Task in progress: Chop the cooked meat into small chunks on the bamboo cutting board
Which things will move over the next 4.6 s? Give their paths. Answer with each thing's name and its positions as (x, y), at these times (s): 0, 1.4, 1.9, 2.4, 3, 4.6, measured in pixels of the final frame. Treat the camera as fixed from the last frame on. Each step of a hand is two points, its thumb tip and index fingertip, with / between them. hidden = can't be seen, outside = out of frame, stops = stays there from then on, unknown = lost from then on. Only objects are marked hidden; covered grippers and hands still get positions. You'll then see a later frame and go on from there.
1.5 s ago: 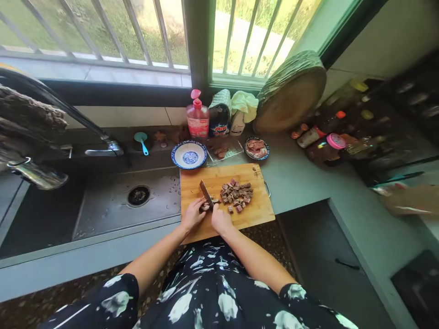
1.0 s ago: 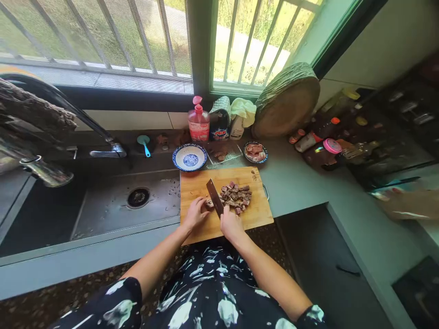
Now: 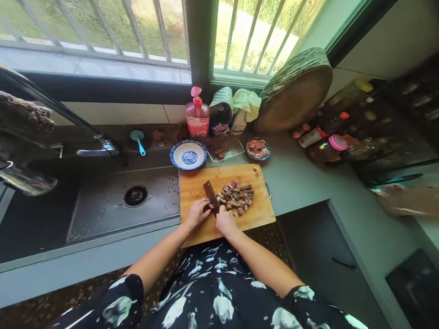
cleaver: (211, 196) (246, 193) (218, 201) (213, 200) (226, 194) (224, 197)
small piece of cooked meat: hidden (218, 160) (210, 205) (209, 207) (210, 199) hidden
large piece of cooked meat: (220, 152) (220, 152) (220, 152) (220, 152) (220, 152) (198, 195)
left hand: (208, 211)/(209, 206) (215, 164)/(213, 163) (208, 204)/(208, 204) (208, 204)/(208, 207) (212, 201)/(212, 203) (203, 203)/(197, 197)
right hand: (218, 218)/(220, 213) (253, 207)/(251, 208) (225, 218)/(226, 218) (218, 222)/(218, 217) (233, 208)/(234, 208) (231, 213)/(231, 213)

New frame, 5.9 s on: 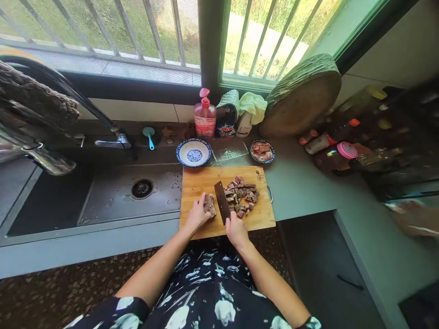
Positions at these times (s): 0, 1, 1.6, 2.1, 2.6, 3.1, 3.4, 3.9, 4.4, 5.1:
cleaver: (222, 202) (222, 201) (216, 199) (218, 200) (224, 200) (215, 196) (216, 199) (214, 196) (212, 189) (216, 196)
right hand: (228, 219)/(230, 217) (228, 219)/(229, 217) (223, 217)/(224, 215) (224, 217)/(225, 215) (229, 218)/(230, 218) (223, 218)/(223, 216) (225, 222)/(223, 218) (223, 223)/(223, 213) (217, 211)/(219, 205) (224, 214)/(225, 211)

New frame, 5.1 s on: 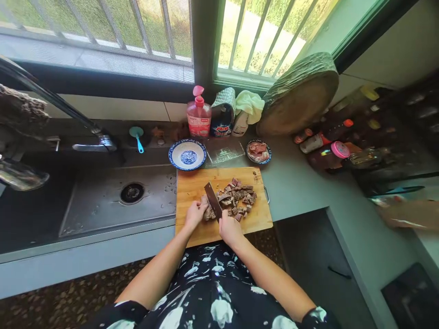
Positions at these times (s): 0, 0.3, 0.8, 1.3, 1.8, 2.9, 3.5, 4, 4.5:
cleaver: (213, 201) (217, 211) (207, 199) (210, 199) (204, 201) (214, 200) (224, 200) (229, 201) (228, 202)
large piece of cooked meat: (209, 210) (208, 211) (204, 208) (203, 207) (202, 211) (201, 201) (194, 201) stops
left hand: (206, 205)/(202, 207) (206, 205)/(202, 208) (206, 204)/(199, 206) (204, 212)/(199, 203) (206, 217)/(203, 204) (195, 206)/(198, 203) (194, 210)/(198, 204) (214, 211)/(213, 208) unknown
right hand: (222, 220)/(223, 217) (225, 229)/(226, 226) (217, 220)/(217, 212) (218, 220)/(220, 214) (214, 222)/(214, 217) (221, 218)/(222, 215) (228, 218)/(229, 215) (234, 220)/(237, 215) (234, 221)/(236, 216)

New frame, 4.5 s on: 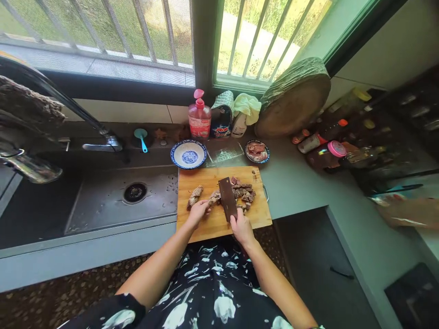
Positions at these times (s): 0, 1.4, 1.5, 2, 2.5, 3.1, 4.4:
cleaver: (228, 198) (210, 198) (213, 198) (218, 199) (215, 207) (211, 197) (216, 200)
right hand: (233, 217)/(235, 212) (218, 220)/(219, 215) (221, 214)/(223, 212) (227, 216)/(228, 214) (230, 227)/(228, 224) (222, 214)/(223, 211) (225, 214)/(226, 211)

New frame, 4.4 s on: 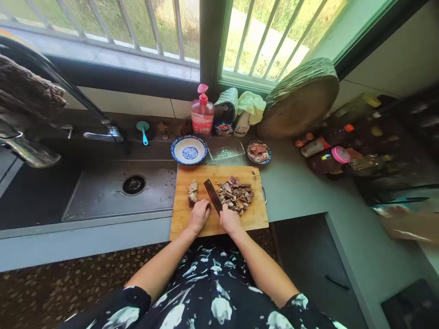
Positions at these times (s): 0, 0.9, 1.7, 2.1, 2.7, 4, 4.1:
cleaver: (213, 196) (213, 196) (208, 196) (206, 194) (207, 196) (206, 198) (206, 192)
large piece of cooked meat: (193, 192) (197, 195) (203, 198) stops
left hand: (210, 206)/(212, 202) (199, 200)/(197, 197) (203, 204)/(206, 202) stops
right hand: (221, 211)/(223, 208) (220, 213)/(222, 212) (214, 216)/(216, 214) (212, 215)/(213, 212) (211, 218)/(213, 213) (210, 217)/(212, 213) (210, 213)/(213, 209)

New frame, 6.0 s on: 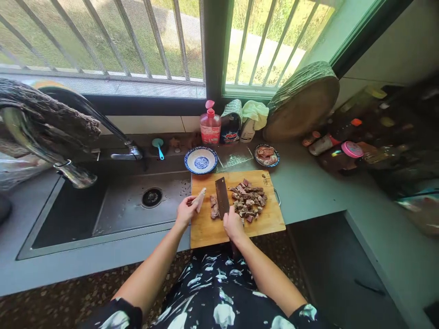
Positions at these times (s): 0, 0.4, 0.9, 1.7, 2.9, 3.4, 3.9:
cleaver: (222, 197) (232, 198) (233, 200) (223, 201) (223, 208) (228, 206) (233, 205)
brown slice of cooked meat: (214, 207) (217, 205) (222, 202) (220, 203) (217, 205) (219, 205) (223, 207)
left hand: (199, 201)/(197, 197) (219, 206)/(212, 199) (216, 211)/(222, 201) (219, 207)/(223, 203) (214, 211)/(217, 208) (213, 212)/(218, 207) (219, 212)/(220, 203)
right hand: (227, 214)/(228, 211) (236, 216)/(236, 215) (240, 217)/(241, 213) (234, 219)/(232, 216) (241, 225)/(237, 223) unknown

